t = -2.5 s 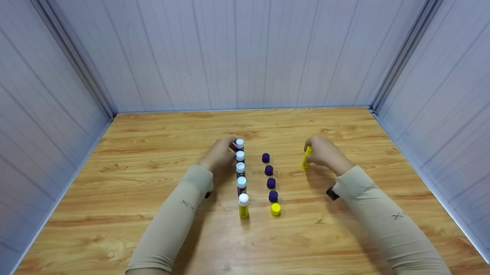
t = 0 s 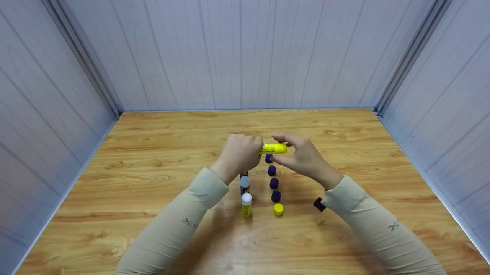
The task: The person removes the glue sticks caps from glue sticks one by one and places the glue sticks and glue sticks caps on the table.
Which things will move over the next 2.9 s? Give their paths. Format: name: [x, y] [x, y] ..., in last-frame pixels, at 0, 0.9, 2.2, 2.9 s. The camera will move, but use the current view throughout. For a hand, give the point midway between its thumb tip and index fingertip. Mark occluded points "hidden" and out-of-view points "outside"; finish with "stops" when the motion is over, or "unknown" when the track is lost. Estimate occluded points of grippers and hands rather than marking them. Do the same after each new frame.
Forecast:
yellow glue stick: [266, 149] [265, 151] [249, 145] [244, 143]
left hand: [254, 147] [255, 148] [240, 146] [236, 145]
right hand: [268, 147] [270, 152] [283, 148] [283, 148]

